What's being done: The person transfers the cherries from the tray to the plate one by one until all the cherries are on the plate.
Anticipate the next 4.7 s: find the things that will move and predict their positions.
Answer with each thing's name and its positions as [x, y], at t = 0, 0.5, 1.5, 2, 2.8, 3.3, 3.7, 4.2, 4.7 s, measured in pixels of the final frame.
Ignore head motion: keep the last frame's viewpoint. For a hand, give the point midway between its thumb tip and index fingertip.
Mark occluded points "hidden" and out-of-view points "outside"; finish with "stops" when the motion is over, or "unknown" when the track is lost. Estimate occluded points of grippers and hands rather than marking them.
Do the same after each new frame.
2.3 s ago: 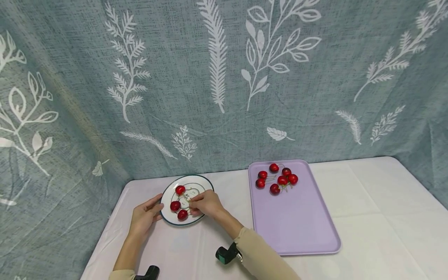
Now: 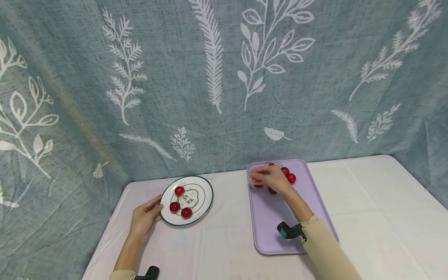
red cherry: [272, 191] [272, 191] [272, 191] [273, 189] [271, 190] [268, 196] [264, 195] [261, 193] [255, 190]
red cherry: [280, 180] [280, 180] [280, 180] [280, 180] [280, 180] [280, 180] [278, 180] [276, 180] [269, 185]
right hand: [243, 173] [264, 170] [275, 185] [271, 187] [267, 184] [265, 189] [263, 192] [261, 190] [255, 185]

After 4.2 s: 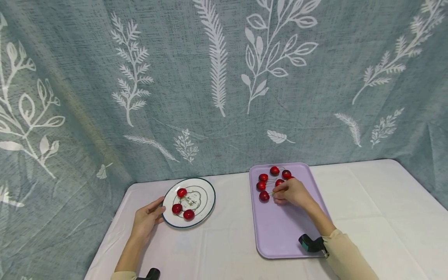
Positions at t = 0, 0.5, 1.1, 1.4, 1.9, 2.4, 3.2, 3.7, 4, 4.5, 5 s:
red cherry: [264, 196] [258, 193] [249, 187] [241, 188] [234, 187] [238, 184] [257, 180] [259, 179] [255, 176] [236, 176] [217, 181]
red cherry: [279, 183] [272, 188] [263, 193] [259, 196] [257, 195] [256, 194] [270, 190] stops
right hand: [263, 192] [257, 188] [250, 184] [242, 184] [234, 184] [239, 181] [256, 178] [259, 176] [255, 174] [236, 174] [217, 178]

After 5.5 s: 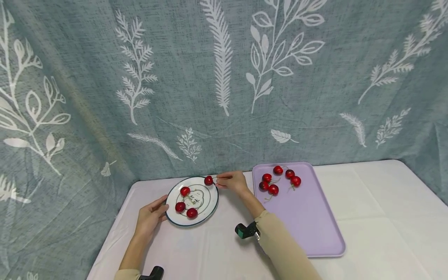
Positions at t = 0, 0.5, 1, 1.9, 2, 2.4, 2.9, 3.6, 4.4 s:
red cherry: [209, 180] [197, 187] stops
right hand: [209, 178] [197, 185] [195, 188] [209, 171] [215, 168] [235, 167] [253, 175] [276, 186] [272, 188]

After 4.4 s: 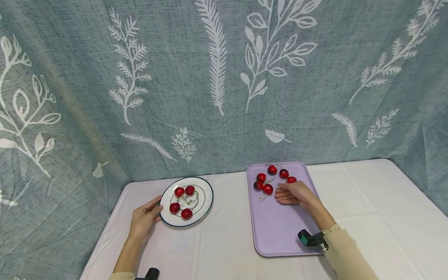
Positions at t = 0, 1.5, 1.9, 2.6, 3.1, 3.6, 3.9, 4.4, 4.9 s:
red cherry: [291, 180] [272, 172] [253, 175] [223, 183] [209, 190] [198, 196] [194, 199] [190, 200] [188, 201]
right hand: [266, 187] [268, 173] [253, 173] [224, 182] [210, 188] [199, 194] [195, 197] [193, 199] [191, 200]

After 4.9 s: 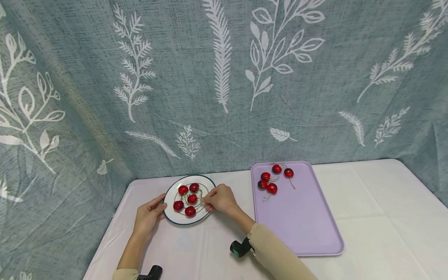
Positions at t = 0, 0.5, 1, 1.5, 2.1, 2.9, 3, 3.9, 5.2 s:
red cherry: [272, 188] [272, 188] [272, 188] [272, 188] [272, 188] [272, 188] [272, 188] [268, 200] [239, 200]
right hand: [195, 199] [196, 195] [199, 195] [226, 182] [246, 188] [251, 194] [250, 193] [249, 203] [239, 192]

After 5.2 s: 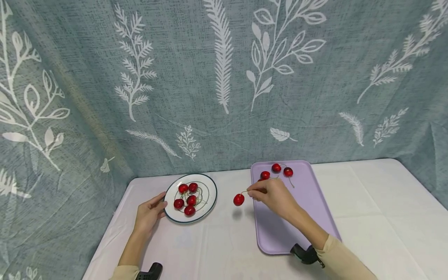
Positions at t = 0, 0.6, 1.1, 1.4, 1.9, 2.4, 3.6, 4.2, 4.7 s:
red cherry: [239, 200] [225, 190] [214, 192] [209, 194] [204, 195] [198, 195] stops
right hand: [239, 192] [227, 186] [216, 186] [210, 187] [208, 189] [203, 191] [221, 182] [244, 173] [262, 171]

